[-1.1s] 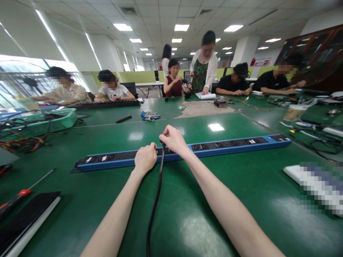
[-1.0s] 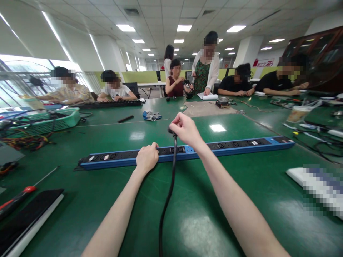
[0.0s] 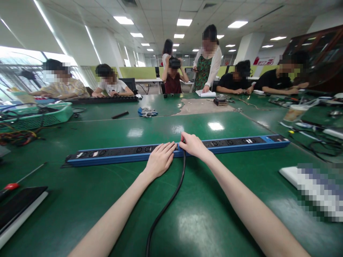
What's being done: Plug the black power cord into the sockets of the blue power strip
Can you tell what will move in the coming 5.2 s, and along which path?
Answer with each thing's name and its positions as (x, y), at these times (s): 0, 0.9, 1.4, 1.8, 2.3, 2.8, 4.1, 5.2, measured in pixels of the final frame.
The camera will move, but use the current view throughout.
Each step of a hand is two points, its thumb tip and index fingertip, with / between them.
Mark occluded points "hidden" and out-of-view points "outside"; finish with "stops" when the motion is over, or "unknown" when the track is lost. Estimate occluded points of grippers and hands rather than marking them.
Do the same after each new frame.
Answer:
black power cord with plug: (176, 192) (176, 191) (176, 188) (203, 182) (208, 185) (204, 187) stops
right hand: (181, 143)/(182, 142) (179, 143)/(181, 142) (182, 138)/(184, 138) (209, 125)/(211, 124) (213, 136)/(215, 136) (209, 140)/(210, 139) (206, 141)/(209, 140) (206, 141)/(209, 140)

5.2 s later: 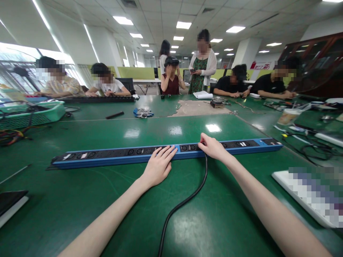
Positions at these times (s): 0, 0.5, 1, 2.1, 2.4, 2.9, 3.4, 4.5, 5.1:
black power cord with plug: (196, 193) (197, 189) (223, 184) (191, 171) (203, 173) stops
right hand: (199, 144)/(202, 143) (202, 139)/(206, 139) (230, 130)/(230, 128) (217, 136)/(224, 138) (217, 135)/(222, 141) (214, 138)/(218, 143) stops

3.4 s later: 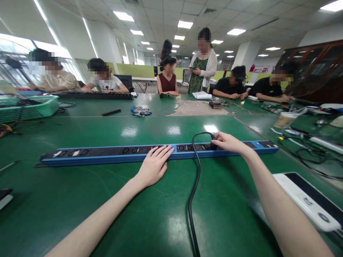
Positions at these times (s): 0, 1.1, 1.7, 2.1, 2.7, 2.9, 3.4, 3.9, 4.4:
right hand: (212, 141)/(216, 141) (210, 141)/(215, 141) (211, 139)/(215, 142) (212, 139)/(217, 143) (212, 139)/(217, 140) (212, 139)/(217, 141) (213, 141)/(214, 143) (219, 135)/(214, 138) (228, 137)/(230, 138)

